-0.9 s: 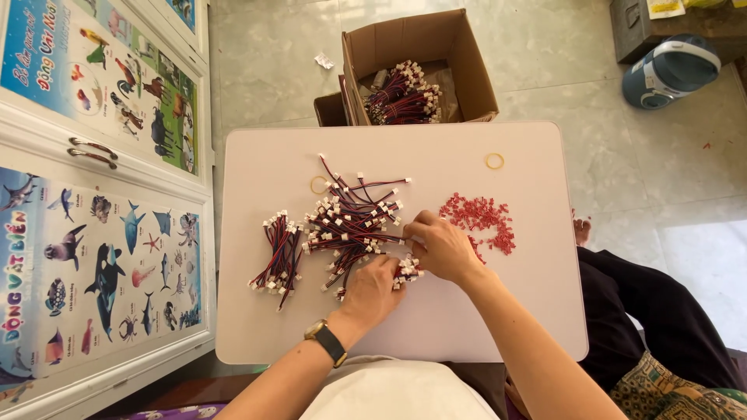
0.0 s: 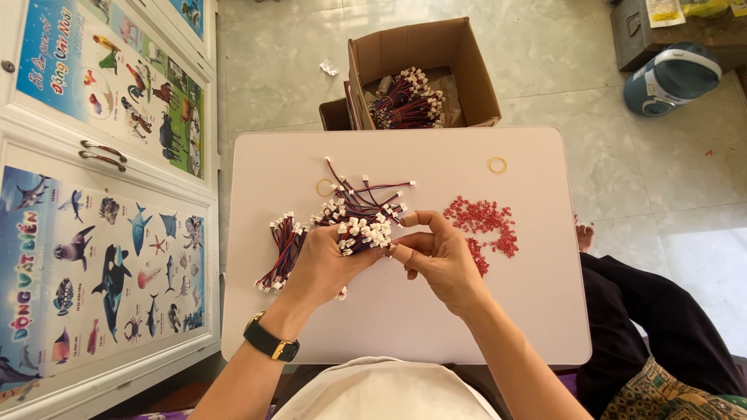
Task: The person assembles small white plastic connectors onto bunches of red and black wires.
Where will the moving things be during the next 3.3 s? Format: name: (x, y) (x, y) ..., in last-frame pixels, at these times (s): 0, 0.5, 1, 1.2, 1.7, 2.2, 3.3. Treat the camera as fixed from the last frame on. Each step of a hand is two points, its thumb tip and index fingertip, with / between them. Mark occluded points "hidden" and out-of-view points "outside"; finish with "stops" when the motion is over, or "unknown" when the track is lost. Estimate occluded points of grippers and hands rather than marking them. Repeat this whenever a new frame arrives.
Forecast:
bunch of red and black wires with white connectors: (356, 241) (364, 247) (360, 244) (361, 245) (315, 254) (410, 252) (374, 233)
single red and black wire with white connectors: hidden hidden hidden hidden (382, 242) (409, 209) hidden
left hand: (382, 252)/(380, 246) (388, 253)/(388, 244) (382, 255)/(381, 249) (381, 260)/(382, 255) (337, 251)/(339, 265) (419, 263)/(415, 249) (391, 241)/(391, 227)
right hand: (395, 246)/(400, 224) (399, 246)/(389, 251) (395, 253)/(386, 258) (387, 256)/(380, 260) (407, 252)/(405, 247) (442, 216)/(436, 213) (405, 227)/(395, 224)

